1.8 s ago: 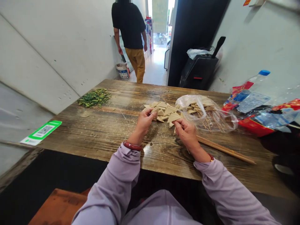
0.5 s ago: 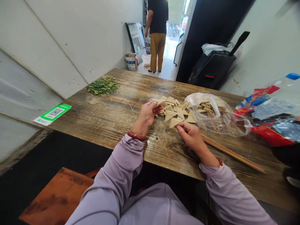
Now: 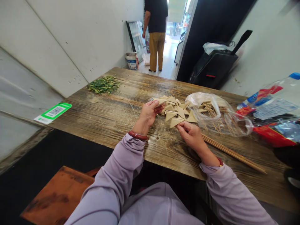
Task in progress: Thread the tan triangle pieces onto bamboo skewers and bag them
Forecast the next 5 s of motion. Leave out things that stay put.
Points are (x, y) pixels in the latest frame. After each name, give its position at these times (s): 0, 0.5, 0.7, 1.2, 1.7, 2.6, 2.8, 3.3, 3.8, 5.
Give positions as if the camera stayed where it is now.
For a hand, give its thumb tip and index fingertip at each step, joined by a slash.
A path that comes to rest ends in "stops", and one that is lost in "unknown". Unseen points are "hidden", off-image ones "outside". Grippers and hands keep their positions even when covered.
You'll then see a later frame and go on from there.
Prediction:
tan triangle piece: (161, 102) (161, 102) (161, 102) (162, 102) (163, 102) (167, 105) (167, 104) (166, 105) (167, 106) (169, 106)
left hand: (161, 101)/(159, 102) (161, 101)/(159, 102) (162, 100)/(159, 102) (162, 101)/(159, 101) (164, 101)/(162, 102) (168, 104)/(166, 106) (168, 104)/(167, 104) (166, 101)/(165, 104) (169, 104)/(168, 106) (170, 103)/(170, 106)

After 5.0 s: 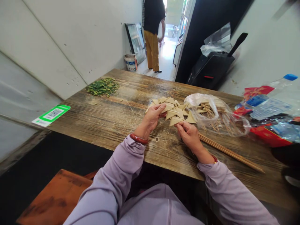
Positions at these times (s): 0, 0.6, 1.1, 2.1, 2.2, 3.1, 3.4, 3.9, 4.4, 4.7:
bamboo skewer with tan triangles: (175, 120) (173, 118) (173, 118) (169, 118) (170, 118) (247, 116) (246, 119) (222, 114) hidden hidden
tan triangle piece: (168, 107) (167, 106) (167, 106) (162, 106) (163, 106) (242, 100) (238, 104) (213, 105) hidden hidden
clear plastic bag of skewers: (215, 114) (215, 114) (215, 114) (215, 114) (215, 114) (215, 114) (218, 112) (225, 107) (226, 108) (222, 109)
left hand: (168, 105)/(169, 108) (168, 105)/(168, 106) (170, 107)/(168, 106) (163, 104)/(164, 105) (165, 101)/(165, 103) (208, 125)/(209, 109) (206, 116)/(206, 118) (209, 110)/(206, 110) (210, 113)/(209, 113) (207, 120)/(209, 122)
right hand: (177, 125)/(176, 129) (177, 125)/(173, 127) (174, 124)/(172, 126) (173, 127)/(169, 127) (174, 126)/(170, 125) (250, 126)/(241, 125) (248, 128)/(240, 128) (225, 120)/(220, 123) (208, 104)/(205, 105) (202, 106)/(201, 106)

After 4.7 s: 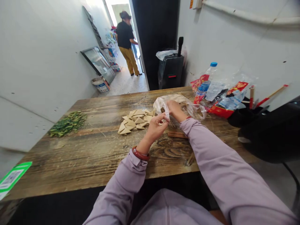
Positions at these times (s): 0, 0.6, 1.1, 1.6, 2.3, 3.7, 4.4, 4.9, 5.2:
bundle of bamboo skewers: (178, 135) (178, 135) (187, 148) (174, 150) (180, 144) (201, 142) (207, 142) stops
left hand: (169, 123)/(170, 124) (149, 124)/(150, 122) (147, 125)/(148, 127) (149, 127)/(151, 127) (159, 137)/(160, 138) (133, 122)/(134, 126) (138, 123)/(139, 127) (148, 124)/(149, 122) (152, 123)/(149, 123)
right hand: (168, 108)/(168, 108) (188, 118)/(187, 121) (180, 137)/(179, 135) (170, 135)/(172, 135) (165, 138)/(170, 141) (185, 136)/(186, 134) (151, 131)/(151, 131) (156, 123)/(155, 123) (155, 123)/(155, 123)

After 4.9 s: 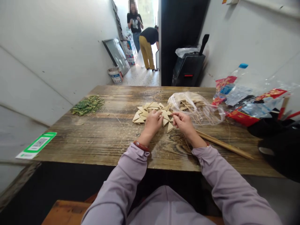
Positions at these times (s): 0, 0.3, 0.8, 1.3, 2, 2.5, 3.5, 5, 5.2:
single bamboo skewer: (181, 132) (181, 129) (182, 132) (180, 135) (182, 135) (181, 132) (182, 133) (174, 131) (173, 131)
tan triangle piece: (165, 115) (165, 113) (167, 114) (165, 120) (170, 118) (169, 113) (169, 117) (158, 112) (159, 111)
left hand: (162, 116)/(163, 114) (166, 116)/(162, 116) (164, 117)/(163, 117) (162, 118)/(162, 118) (171, 122)/(169, 118) (165, 112)/(166, 116) (171, 119)/(170, 118) (157, 109)/(159, 111) (157, 110)/(159, 111)
right hand: (172, 115)/(170, 116) (171, 115)/(170, 116) (171, 115)/(169, 115) (169, 116)/(167, 117) (171, 115)/(169, 116) (173, 113)/(171, 115) (169, 116)/(171, 120) (167, 126)/(161, 120) (167, 126)/(161, 119)

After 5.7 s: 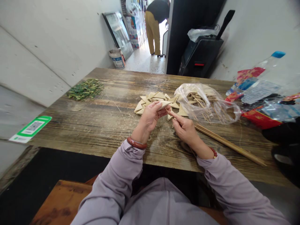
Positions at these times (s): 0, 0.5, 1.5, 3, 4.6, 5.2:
single bamboo skewer: (180, 128) (180, 128) (180, 128) (181, 130) (185, 132) (193, 132)
tan triangle piece: (165, 104) (166, 105) (166, 108) (170, 109) (176, 109) (184, 102)
left hand: (164, 102)/(165, 104) (168, 104)/(166, 105) (169, 104)/(167, 110) (172, 108)/(170, 114) (175, 108)/(174, 112) (173, 117)/(170, 112)
right hand: (172, 121)/(165, 113) (173, 119)/(166, 111) (173, 119)/(167, 114) (173, 118)/(169, 116) (176, 114)/(174, 117) (183, 107)/(181, 109)

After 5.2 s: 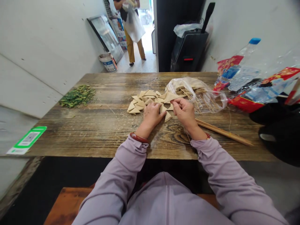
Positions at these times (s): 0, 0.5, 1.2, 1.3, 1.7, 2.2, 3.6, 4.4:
single bamboo skewer: (183, 124) (182, 124) (181, 125) (181, 125) (177, 123) (175, 126) (240, 195) (252, 207)
tan triangle piece: (172, 97) (169, 99) (167, 101) (168, 101) (163, 106) (160, 109) (220, 161) (227, 173)
tan triangle piece: (162, 109) (159, 107) (156, 107) (156, 107) (152, 101) (149, 100) (209, 135) (214, 144)
left hand: (165, 112)/(162, 108) (159, 106)/(159, 103) (157, 110)/(157, 103) (156, 109)/(157, 102) (155, 102)/(153, 103) (151, 99)/(148, 99) (211, 137)/(204, 131) (217, 145)/(210, 138)
right hand: (171, 101)/(171, 104) (170, 103)/(169, 106) (169, 106)/(168, 108) (169, 106)/(168, 108) (166, 109)/(165, 111) (162, 114)/(163, 117) (226, 173)/(219, 174) (236, 187)/(226, 184)

